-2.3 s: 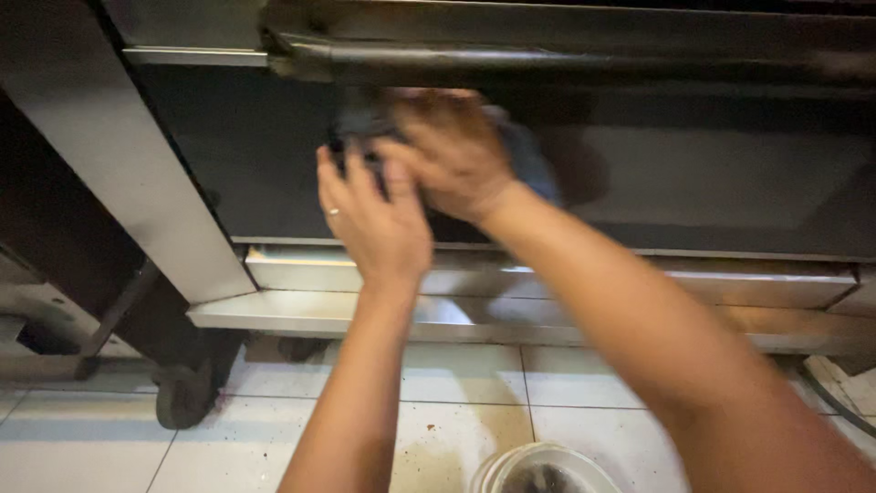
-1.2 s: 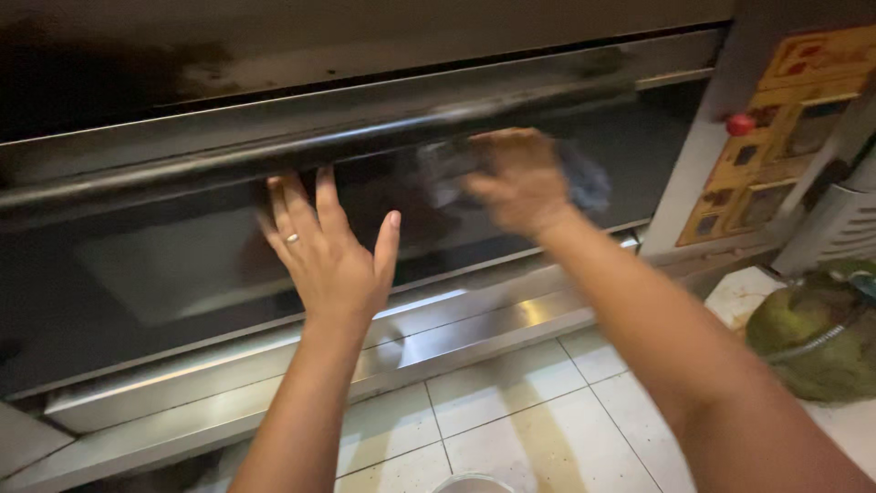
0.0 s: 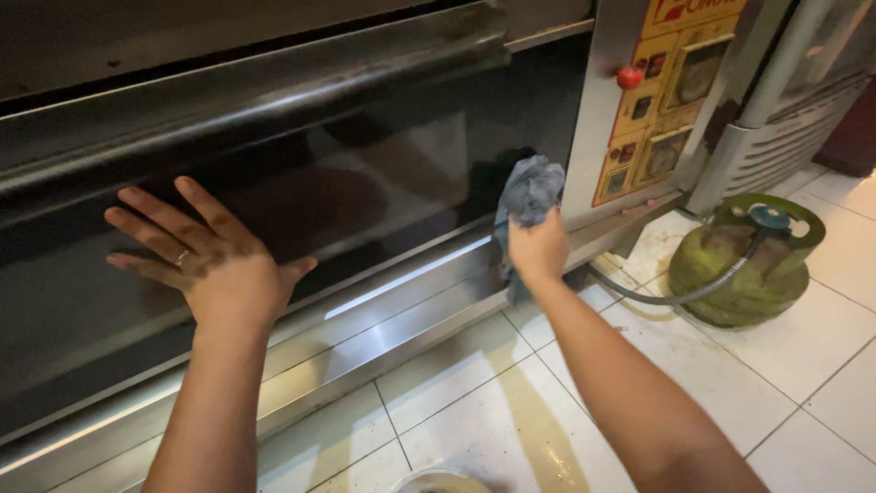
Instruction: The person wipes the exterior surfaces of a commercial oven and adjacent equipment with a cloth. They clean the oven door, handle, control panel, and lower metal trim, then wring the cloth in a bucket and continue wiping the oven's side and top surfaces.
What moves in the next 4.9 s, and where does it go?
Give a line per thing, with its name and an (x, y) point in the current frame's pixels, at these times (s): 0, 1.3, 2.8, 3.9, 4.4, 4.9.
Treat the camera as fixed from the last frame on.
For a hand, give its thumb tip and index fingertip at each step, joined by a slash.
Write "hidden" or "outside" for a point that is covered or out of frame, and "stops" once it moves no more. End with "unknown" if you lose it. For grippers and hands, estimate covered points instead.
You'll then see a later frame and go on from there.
blue-grey cleaning cloth: (528, 205) (338, 243) (269, 321) (342, 374) outside outside
left hand: (315, 259)/(171, 186) (299, 307)/(218, 206) (72, 450)/(14, 453) (304, 375)/(271, 324) outside outside
right hand: (514, 215)/(539, 204) (364, 258)/(326, 236) (295, 342)/(252, 356) (322, 343)/(312, 293) outside outside

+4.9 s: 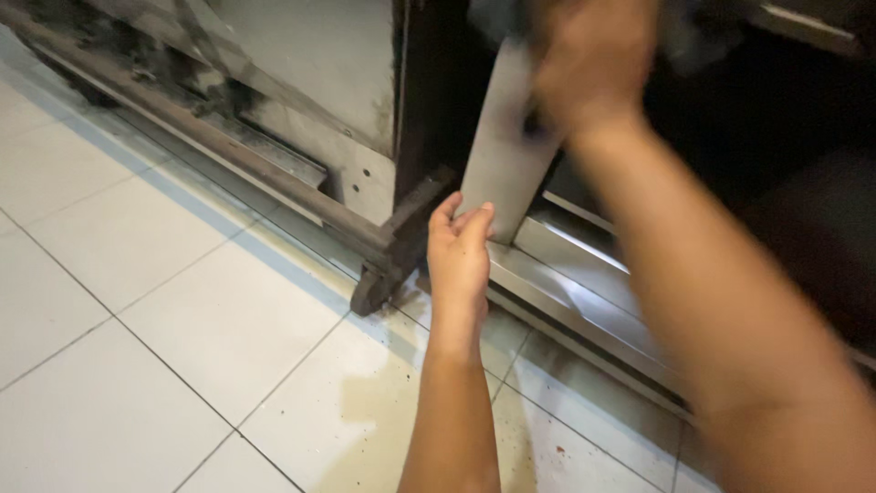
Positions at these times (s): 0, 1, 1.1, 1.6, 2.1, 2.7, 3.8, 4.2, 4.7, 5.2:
blue-grey cleaning cloth: (527, 27) outside outside (769, 395) (632, 316) outside (735, 342) (806, 424) (783, 400) outside
left hand: (485, 207)/(457, 194) (570, 265)/(530, 246) (582, 268)/(542, 250) (594, 284)/(550, 263) (626, 292)/(590, 265) (750, 414)/(718, 346) (715, 265)/(685, 178) (729, 286)/(689, 186) (721, 290)/(675, 188) (703, 290)/(668, 185)
right hand: (539, 28)/(549, 5) (818, 484)/(856, 459) outside (714, 339)/(741, 338) (581, 304)/(588, 273) outside (726, 337)/(771, 341) (857, 430)/outside (814, 388)/(838, 376) outside

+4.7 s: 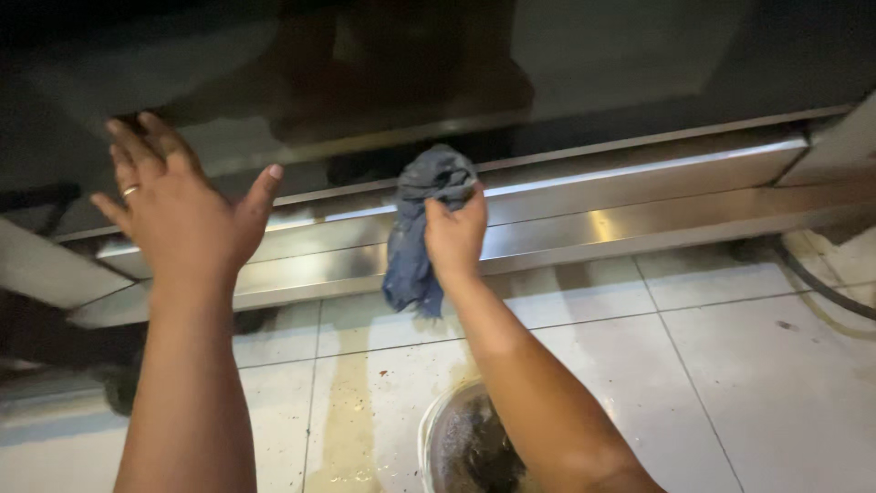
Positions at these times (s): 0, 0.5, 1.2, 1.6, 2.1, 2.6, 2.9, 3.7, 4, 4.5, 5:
blue-grey cleaning cloth: (424, 219) (698, 181) (362, 237) (516, 209) (446, 210) (254, 226) (106, 234) (65, 244) (346, 216) (217, 243) (327, 226)
left hand: (275, 180)/(143, 122) (269, 189)/(139, 122) (250, 209)/(135, 134) (255, 219)/(132, 138) (423, 240)/(443, 215) (247, 248)/(187, 234) (121, 245)/(44, 248) (18, 256)/(10, 238) (288, 228)/(302, 201) (205, 231)/(156, 237) (343, 224)/(333, 213)
right hand: (431, 196)/(447, 173) (733, 149)/(758, 137) (382, 212)/(406, 196) (544, 164)/(557, 155) (446, 208)/(450, 207) (457, 223)/(474, 180) (441, 234)/(452, 188) (352, 199)/(362, 172) (359, 195)/(361, 170) (357, 190)/(346, 179) (378, 187)/(360, 177)

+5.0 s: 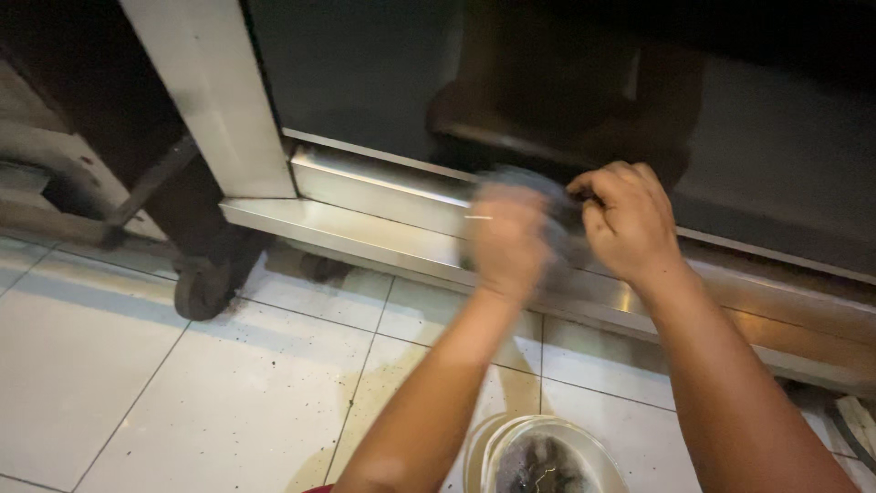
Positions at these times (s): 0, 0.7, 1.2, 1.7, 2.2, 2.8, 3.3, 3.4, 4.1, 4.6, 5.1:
blue-grey cleaning cloth: (527, 219) (355, 243) (455, 277) (470, 284) (239, 199) (280, 231) (656, 324) (614, 307) (703, 344) (821, 352) outside
left hand: (541, 223)/(541, 211) (364, 175)/(316, 165) (342, 201)/(321, 196) (254, 216)/(250, 223) (174, 230)/(173, 228) (235, 223)/(225, 225) (435, 278)/(417, 260) (458, 289)/(450, 268) (634, 357)/(634, 306) (647, 336)/(623, 331) (654, 331)/(641, 332)
right hand: (592, 204)/(577, 190) (362, 244)/(373, 194) (486, 288)/(486, 252) (459, 300)/(493, 264) (252, 215)/(263, 158) (294, 234)/(301, 214) (658, 340)/(680, 310) (614, 321)/(637, 304) (722, 351)/(737, 318) (840, 346)/outside outside

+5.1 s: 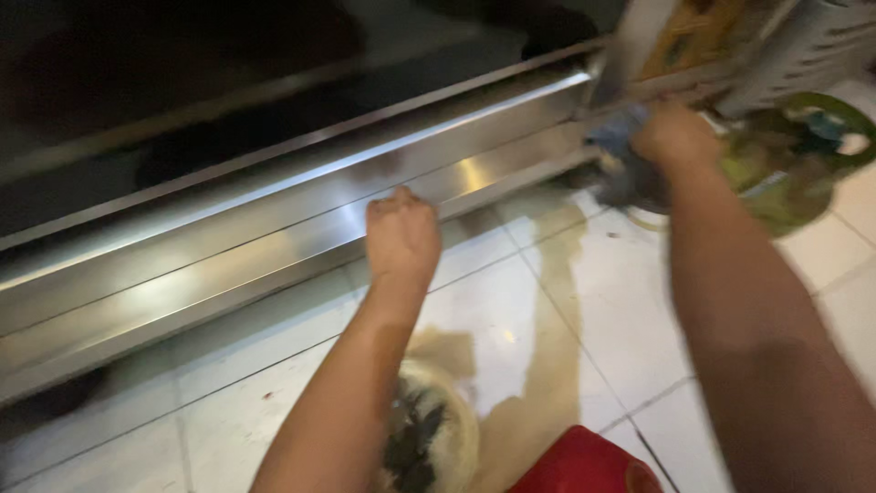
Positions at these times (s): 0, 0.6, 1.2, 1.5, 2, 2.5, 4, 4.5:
blue-grey cleaning cloth: (627, 153) (463, 194) (459, 201) (581, 145) (621, 137) (467, 214) (100, 342) outside
left hand: (422, 215)/(416, 221) (304, 266)/(294, 256) (292, 279)/(266, 253) (278, 275)/(265, 271) (284, 273)/(266, 267) (310, 265)/(303, 252) (88, 344)/(93, 339) outside
right hand: (630, 119)/(654, 104) (447, 191)/(463, 198) (479, 171)/(494, 180) (616, 122)/(618, 133) (653, 119)/(642, 117) (485, 207)/(492, 204) (183, 254)/(199, 262) (192, 263)/(197, 268)

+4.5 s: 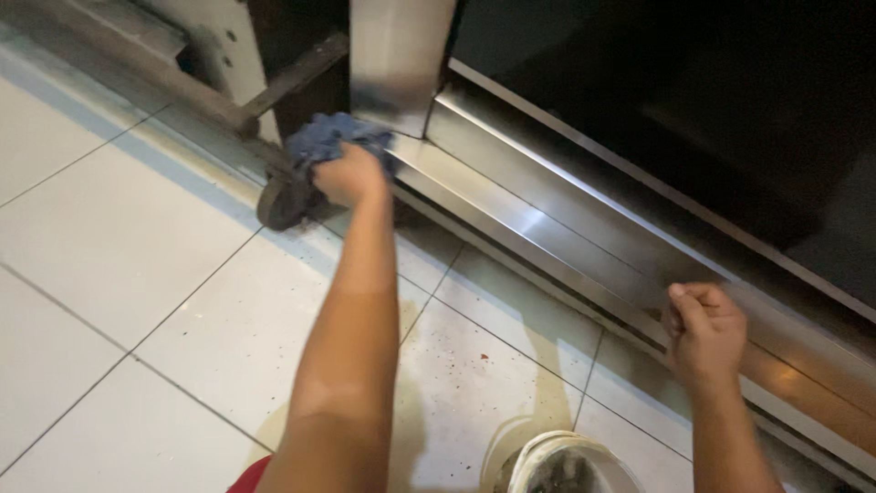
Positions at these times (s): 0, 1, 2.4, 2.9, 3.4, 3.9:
blue-grey cleaning cloth: (335, 145) (648, 334) outside outside outside hidden
left hand: (343, 138)/(335, 157) (666, 341)/(642, 350) (753, 444)/(713, 378) outside outside unknown
right hand: (675, 287)/(678, 294) (716, 309)/(709, 307) outside outside unknown

